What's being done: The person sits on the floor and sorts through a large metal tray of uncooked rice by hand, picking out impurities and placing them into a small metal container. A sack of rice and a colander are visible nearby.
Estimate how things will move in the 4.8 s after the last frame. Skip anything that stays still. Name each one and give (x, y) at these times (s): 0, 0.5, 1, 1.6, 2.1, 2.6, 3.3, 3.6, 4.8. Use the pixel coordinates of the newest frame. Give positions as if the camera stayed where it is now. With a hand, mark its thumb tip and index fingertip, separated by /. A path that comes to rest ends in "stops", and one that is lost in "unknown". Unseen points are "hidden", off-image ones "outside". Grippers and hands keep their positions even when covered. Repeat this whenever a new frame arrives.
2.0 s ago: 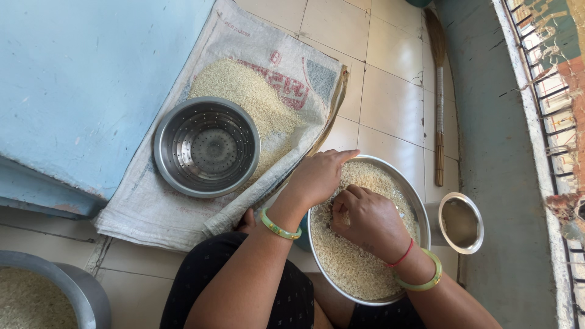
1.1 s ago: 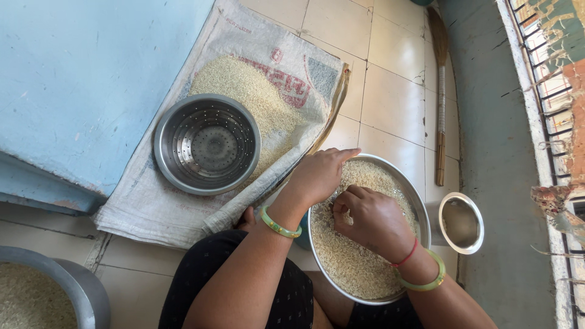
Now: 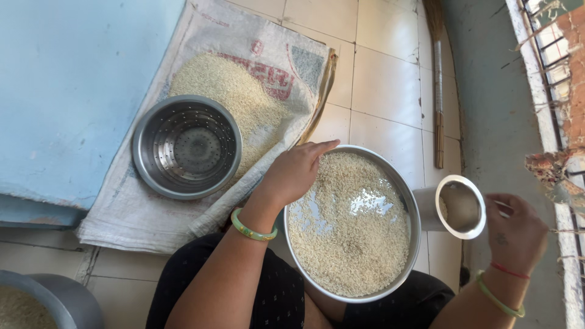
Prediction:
right hand: (487, 198)/(490, 198) (390, 207)/(389, 196) (364, 216)/(361, 207) (347, 213)/(340, 201) (322, 231)/(323, 225) (333, 225)/(332, 218) (329, 229)/(332, 225) (321, 230)/(324, 225) (334, 229)/(332, 221)

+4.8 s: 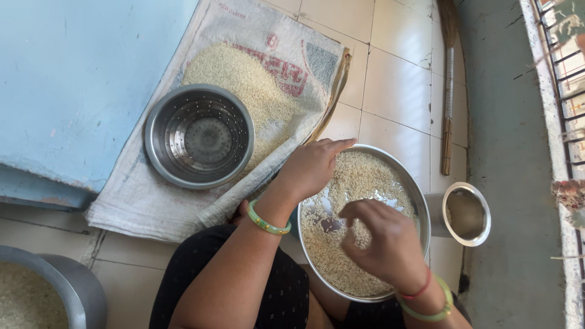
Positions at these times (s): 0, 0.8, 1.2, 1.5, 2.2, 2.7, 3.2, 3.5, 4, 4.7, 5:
right hand: (349, 230)/(347, 222) (480, 203)/(487, 191) (397, 212)/(395, 191) (358, 224)/(354, 188) (392, 228)/(382, 221) (400, 218)/(390, 208) (395, 196)/(390, 182) (360, 231)/(350, 213) (400, 214)/(391, 208) (361, 219)/(344, 210) (360, 228)/(343, 217)

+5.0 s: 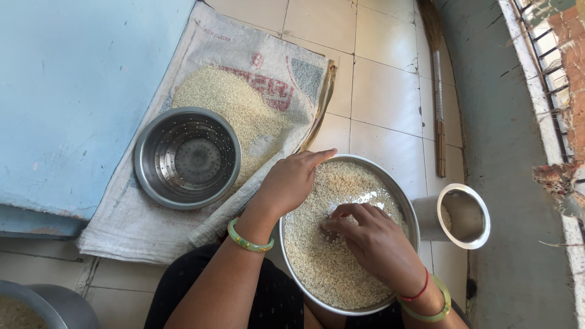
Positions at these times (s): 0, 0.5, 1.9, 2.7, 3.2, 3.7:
right hand: (347, 237)/(329, 227) (333, 231)/(334, 223) (444, 196)/(446, 186) (328, 241)/(332, 236) (327, 244)/(330, 238) (384, 221)/(384, 204)

